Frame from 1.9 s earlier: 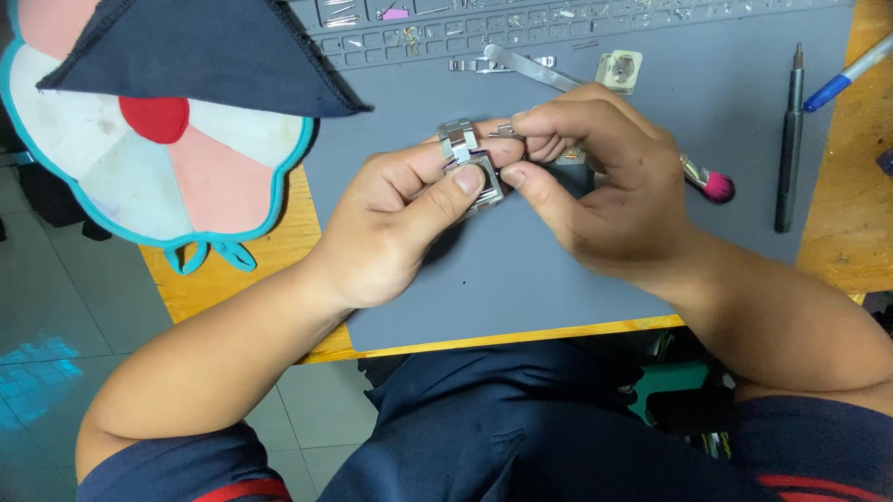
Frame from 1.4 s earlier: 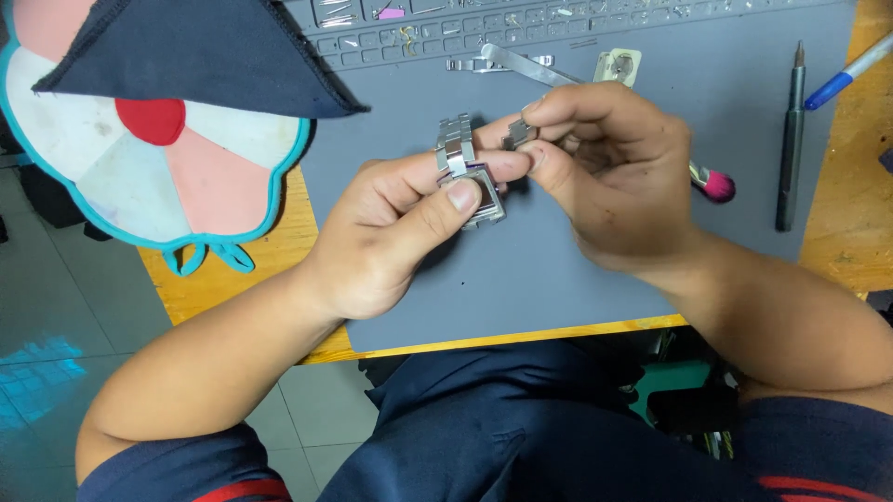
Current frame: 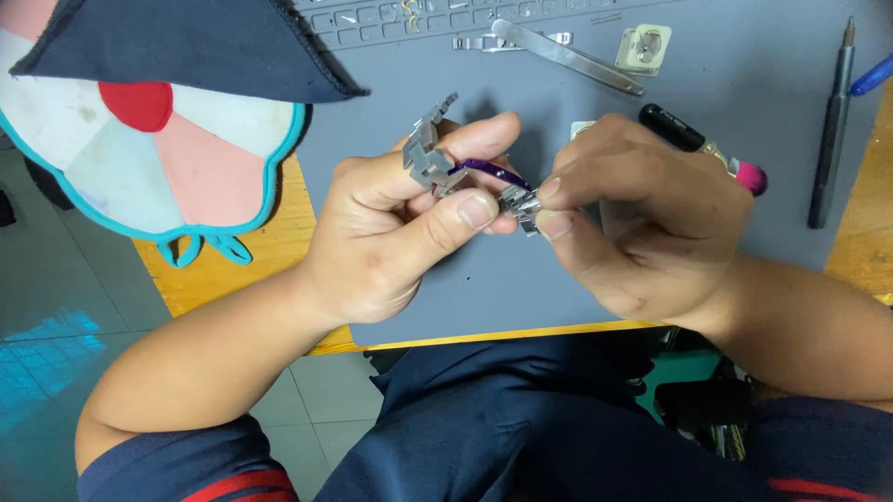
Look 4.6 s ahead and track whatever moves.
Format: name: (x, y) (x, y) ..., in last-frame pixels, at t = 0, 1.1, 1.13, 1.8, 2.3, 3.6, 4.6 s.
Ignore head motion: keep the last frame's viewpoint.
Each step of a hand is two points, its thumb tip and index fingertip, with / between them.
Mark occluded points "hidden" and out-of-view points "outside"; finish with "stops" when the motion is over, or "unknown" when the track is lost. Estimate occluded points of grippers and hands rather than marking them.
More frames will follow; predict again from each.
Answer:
purple watch case with attached metal band: (486, 176) (489, 189) (489, 189) (488, 170) (496, 176) (501, 170) (489, 154)
short metal watch band piece: (523, 209) (521, 209) (521, 210) (519, 196) (521, 195) (525, 199) (519, 189)
left hand: (483, 206)/(501, 126) (493, 207)/(507, 166) (493, 206)/(506, 168) (493, 187)/(497, 136) (498, 187)/(503, 143) (504, 182)/(507, 140) (491, 167)/(501, 144)
right hand: (543, 203)/(552, 199) (543, 200)/(544, 201) (541, 199)/(544, 199) (538, 185)/(543, 184) (537, 176)/(543, 177) (534, 166)/(542, 168) (525, 165)/(534, 162)

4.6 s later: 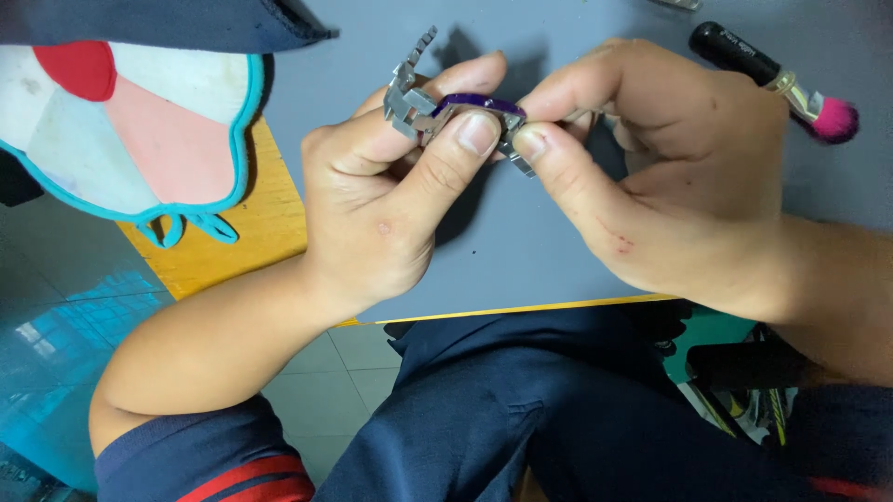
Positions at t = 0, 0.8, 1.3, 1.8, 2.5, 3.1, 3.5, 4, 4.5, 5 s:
purple watch case with attached metal band: (476, 110) (477, 119) (478, 126) (463, 121) (468, 118) (475, 119) (475, 127) (487, 134) (499, 167) (519, 198)
short metal watch band piece: (518, 155) (515, 153) (516, 164) (515, 160) (518, 149) (513, 144) (516, 144) (527, 137) (533, 161) (557, 179)
left hand: (478, 128)/(492, 96) (482, 135)/(494, 119) (496, 147)/(506, 117) (489, 152)/(485, 142) (490, 140)/(497, 94) (478, 138)/(501, 94) (479, 141)/(500, 119) (489, 148)/(491, 100) (499, 166)/(499, 123) (507, 177)/(522, 142)
right hand: (526, 122)/(536, 117) (532, 143)/(557, 152) (532, 155)/(564, 148) (505, 149)/(565, 138) (510, 148)/(533, 165) (517, 148)/(536, 170) (518, 151)/(547, 170) (531, 144)/(562, 177) (535, 163)/(547, 178) (545, 164)/(564, 182)

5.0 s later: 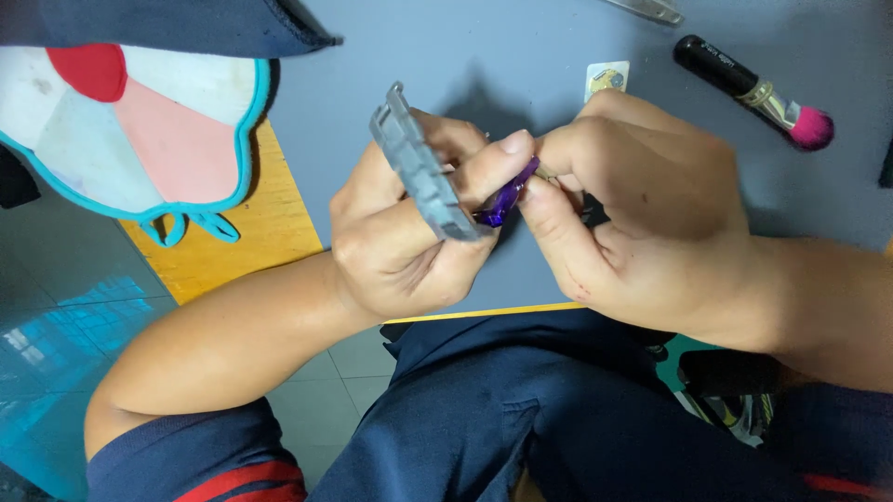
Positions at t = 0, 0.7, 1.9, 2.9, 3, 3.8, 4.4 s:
purple watch case with attached metal band: (508, 195) (500, 174) (472, 141) (478, 167) (476, 167) (475, 180) (440, 145)
short metal watch band piece: (544, 180) (545, 160) (519, 153) (537, 169) (537, 174) (559, 199) (492, 242)
left hand: (497, 176)/(510, 143) (486, 190)/(506, 120) (462, 174)/(493, 148) (472, 188)/(507, 118) (468, 186)/(511, 123) (469, 192)/(496, 138) (451, 178)/(466, 160)
right hand: (533, 166)/(551, 182) (520, 157)/(528, 169) (519, 138)/(510, 162) (549, 177)/(529, 186) (543, 177)/(535, 192) (552, 206)/(534, 192) (505, 216)/(497, 213)

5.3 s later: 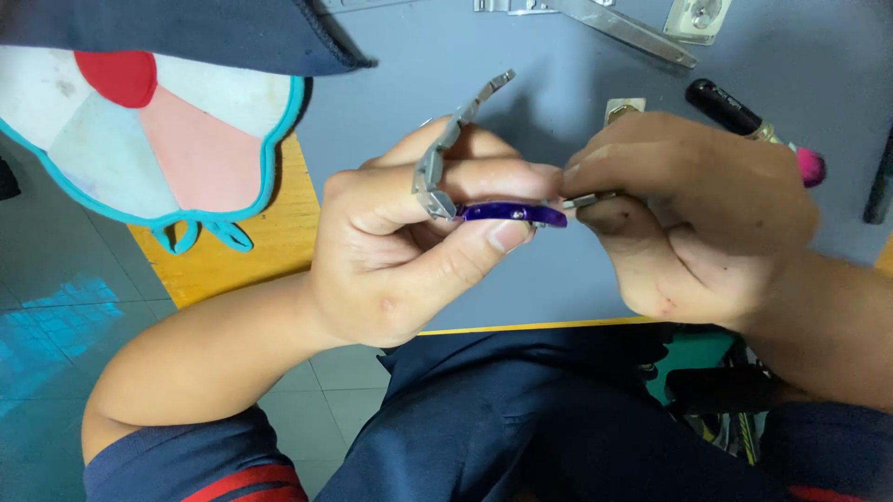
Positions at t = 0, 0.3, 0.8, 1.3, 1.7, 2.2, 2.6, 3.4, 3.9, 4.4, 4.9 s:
purple watch case with attached metal band: (511, 213) (514, 219) (511, 203) (504, 205) (446, 148) (238, 55) (267, 57) (207, 210) (413, 251) (486, 182) (484, 176)
short metal watch band piece: (589, 199) (582, 194) (581, 199) (574, 204) (644, 148) (634, 171) (470, 184) (476, 229) (476, 229) (507, 190) (515, 198)
tiny metal spring bar: (426, 121) (426, 121) (426, 121) (426, 121) (426, 121) (426, 121) (426, 121) hidden hidden (652, 271) (607, 246)
left hand: (516, 221)/(548, 182) (519, 226)/(554, 191) (516, 214)/(545, 172) (508, 217)/(530, 168) (450, 167)/(468, 160) (243, 88)/(250, 21) (214, 7)/(282, 85) (252, 248)/(317, 192) (478, 252)/(450, 263) (503, 201)/(467, 203) (522, 204)/(491, 199)
right hand: (570, 199)/(557, 180) (577, 202)/(572, 151) (577, 229)/(617, 160) (579, 214)/(610, 187) (684, 152)/(703, 101) (633, 148)/(647, 122) (474, 174)/(465, 148) (426, 144)/(433, 121) (552, 184)/(532, 187) (602, 205)/(588, 218) (617, 191)/(598, 163)

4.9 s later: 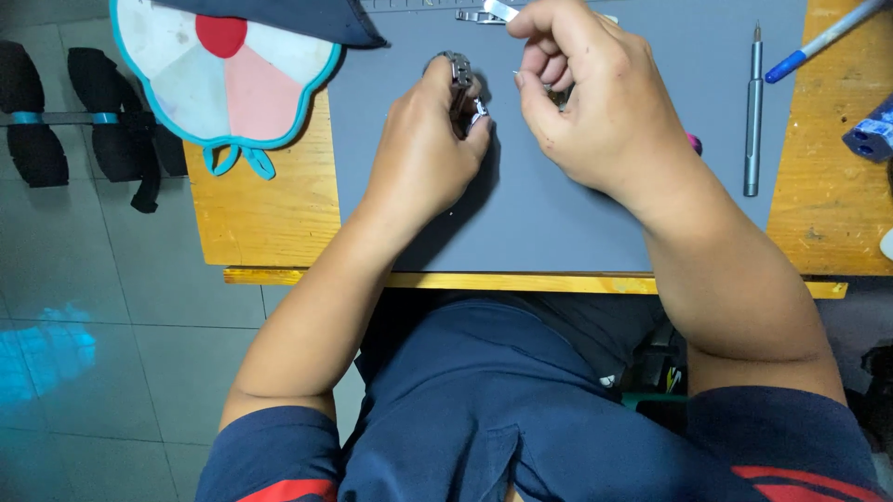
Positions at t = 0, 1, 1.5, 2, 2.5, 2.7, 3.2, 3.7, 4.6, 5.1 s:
purple watch case with attached metal band: (459, 95) (444, 75) (451, 84) (428, 72) (422, 69) (416, 67) (415, 61) (450, 11) (485, 43) (487, 48)
short metal watch band piece: (479, 112) (497, 90) (502, 93) (491, 71) (482, 75) (480, 74) (480, 73) (527, 65) (509, 68) (506, 74)
left hand: (485, 125)/(463, 110) (493, 76)/(474, 68) (495, 88)/(481, 83) (482, 63)/(459, 62) (475, 63)/(456, 59) (468, 61)/(448, 61) (471, 54)/(450, 52) outside (465, 55)/(476, 6) (466, 67)/(479, 24)
right hand: (534, 79)/(517, 44) (515, 71)/(524, 14) (513, 81)/(526, 35) (493, 81)/(504, 33) (491, 70)/(491, 60) (476, 80)/(481, 65) (480, 71)/(490, 52) (537, 43)/(545, 35) (525, 64)/(528, 56) (518, 66)/(525, 60)

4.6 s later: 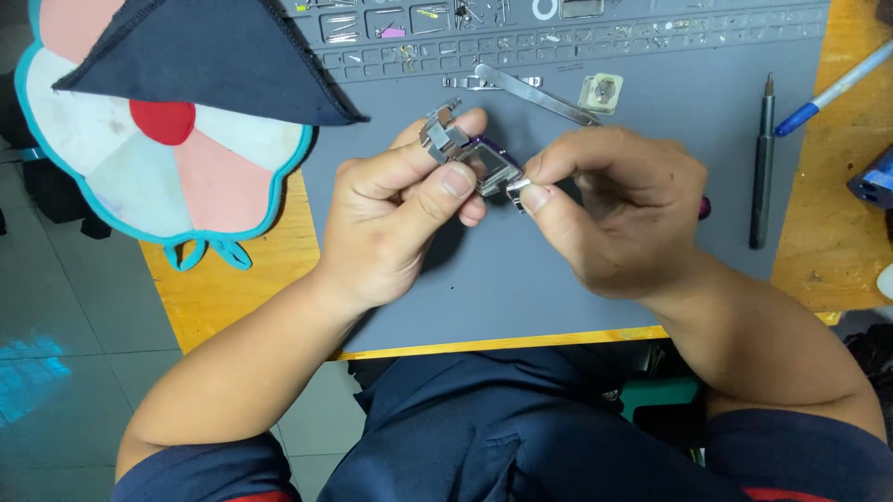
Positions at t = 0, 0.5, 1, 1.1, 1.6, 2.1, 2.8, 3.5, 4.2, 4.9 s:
purple watch case with attached metal band: (487, 165) (491, 170) (489, 169) (488, 168) (490, 171) (485, 179) (506, 182) (517, 181) (510, 178) (504, 187)
left hand: (465, 178)/(474, 122) (467, 193)/(479, 141) (459, 189)/(472, 130) (459, 189)/(471, 130) (462, 193)/(474, 133) (464, 200)/(470, 146) (485, 204)/(484, 170) (498, 204)/(501, 184) (492, 199)/(489, 162) (483, 196)/(483, 165)
right hand: (535, 183)/(539, 178) (526, 183)/(534, 179) (522, 185)/(539, 161) (524, 187)/(536, 165) (539, 181)/(542, 169) (531, 182)/(536, 171) (534, 170)/(534, 168) (534, 162)/(539, 151) (531, 171)/(536, 163) (536, 173)/(539, 168)

